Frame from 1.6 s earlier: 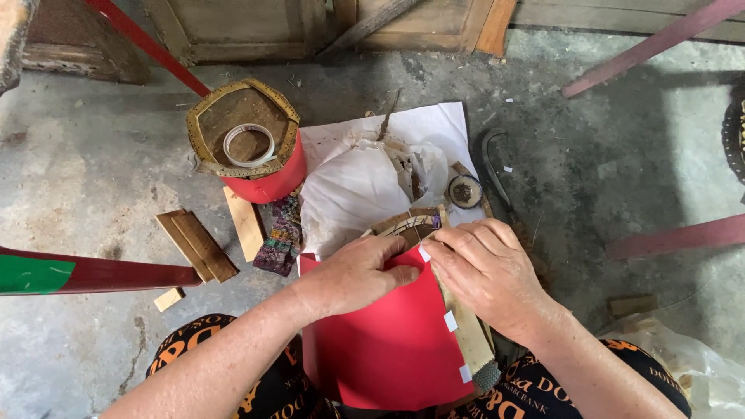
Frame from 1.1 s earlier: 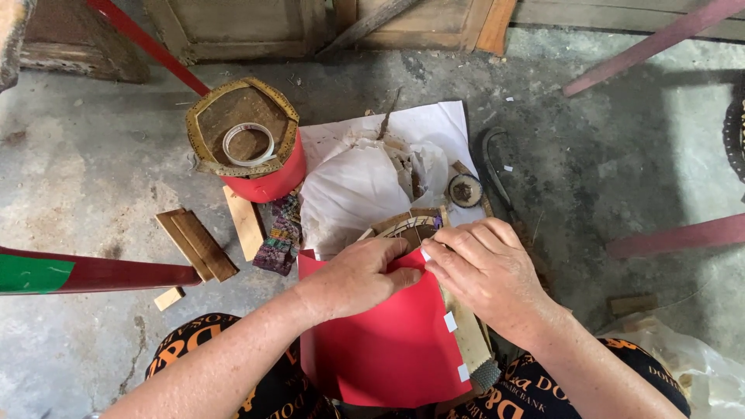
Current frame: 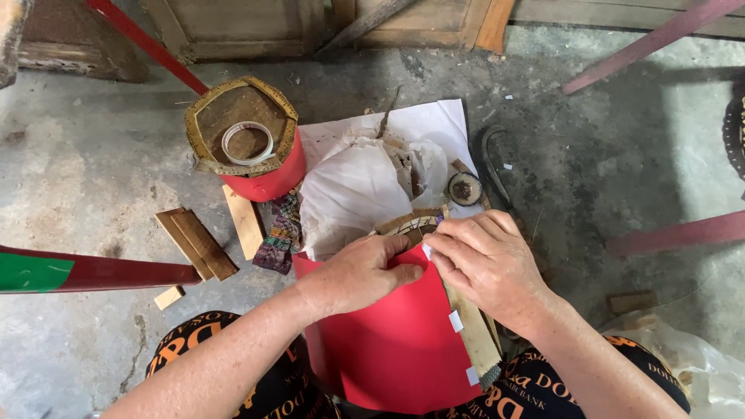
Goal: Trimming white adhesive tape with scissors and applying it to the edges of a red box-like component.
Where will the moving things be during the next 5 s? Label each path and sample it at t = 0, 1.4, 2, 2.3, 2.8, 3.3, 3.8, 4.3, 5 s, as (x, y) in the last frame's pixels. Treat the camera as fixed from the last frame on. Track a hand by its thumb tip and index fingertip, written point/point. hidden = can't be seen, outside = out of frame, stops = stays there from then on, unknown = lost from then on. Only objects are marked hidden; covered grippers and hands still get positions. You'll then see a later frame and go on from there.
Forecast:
wooden box frame wrapped in red paper: (398, 322) (397, 309) (394, 307) (392, 302) (393, 299) stops

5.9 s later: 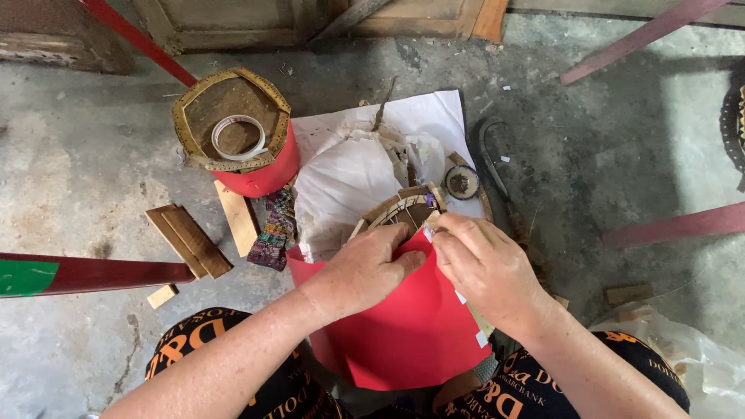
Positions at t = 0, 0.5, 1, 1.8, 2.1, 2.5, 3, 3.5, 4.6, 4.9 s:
left hand: (422, 250)/(407, 263) (426, 254)/(410, 265) (429, 256)/(411, 269) (430, 263)/(414, 275) (434, 265)/(419, 277) (432, 265)/(417, 278) (429, 264)/(420, 274) stops
right hand: (436, 235)/(436, 239) (434, 242)/(442, 245) (451, 232)/(440, 228) (441, 242)/(437, 238) (451, 237)/(440, 236) (452, 239)/(440, 244) (451, 242)/(434, 237) (457, 239)/(439, 237) (448, 237)/(444, 241) (451, 236)/(449, 241)

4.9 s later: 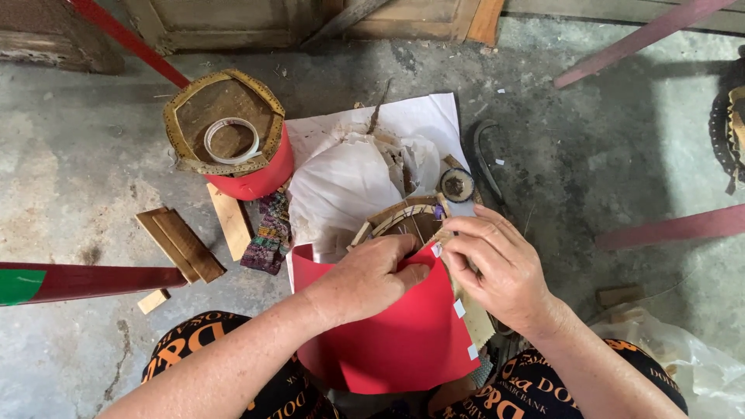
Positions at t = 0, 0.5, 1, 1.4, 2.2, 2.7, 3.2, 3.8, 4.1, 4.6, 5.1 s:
wooden box frame wrapped in red paper: (393, 305) (394, 305) (401, 315) (402, 316) (399, 318) (400, 309) (402, 319) stops
right hand: (446, 242)/(444, 247) (445, 245)/(446, 250) (444, 250)/(443, 250) (447, 252)/(438, 250) (450, 246)/(432, 238) (451, 241)/(431, 238) (443, 256)/(433, 240) (438, 256)/(433, 253) (437, 253)/(437, 249) (440, 251)/(440, 250) (443, 248)/(441, 249)

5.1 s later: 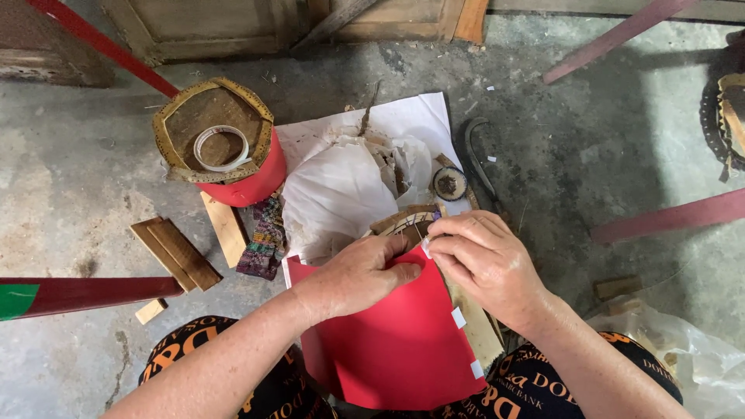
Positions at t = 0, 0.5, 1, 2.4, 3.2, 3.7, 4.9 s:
wooden box frame wrapped in red paper: (396, 318) (397, 317) (397, 317) (393, 303) (391, 294) stops
right hand: (433, 246)/(431, 248) (431, 248)/(430, 249) (434, 244)/(433, 248) (439, 246)/(438, 242) (444, 246)/(423, 232) (446, 246)/(430, 230) (446, 245)/(426, 224)

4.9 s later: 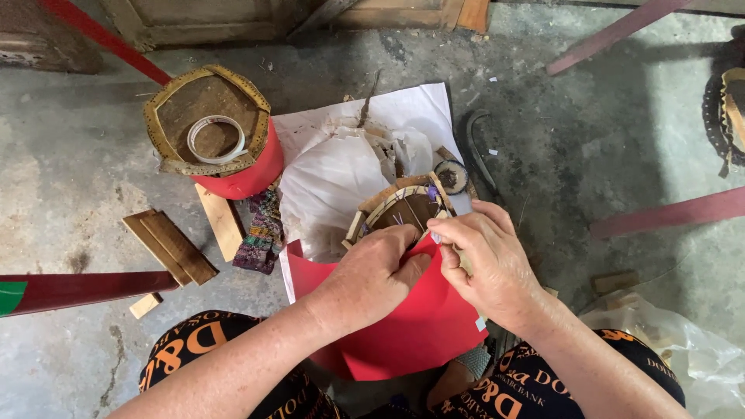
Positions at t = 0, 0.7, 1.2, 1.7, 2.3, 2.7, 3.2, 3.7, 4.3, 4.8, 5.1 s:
wooden box frame wrapped in red paper: (392, 289) (392, 283) (393, 284) (395, 282) (391, 280) (400, 279) (408, 305) (405, 303) (387, 314) (371, 307) (371, 307)
left hand: (424, 257)/(405, 271) (432, 256)/(417, 267) (429, 257)/(411, 269) (431, 259)/(412, 268) (422, 250)/(407, 261) (415, 243)/(387, 255) (410, 264)/(400, 272) (418, 265)/(386, 266) (411, 285)/(387, 280) (412, 283)/(412, 287) (415, 283)/(408, 290)
right hand: (448, 241)/(429, 219) (449, 242)/(416, 219) (450, 240)/(429, 219) (448, 239)/(422, 216) (453, 236)/(442, 223) (446, 237)/(437, 240) (464, 244)/(439, 222) (454, 257)/(437, 240) (449, 298)/(446, 282) (438, 292)/(424, 278) (436, 289)/(424, 276)

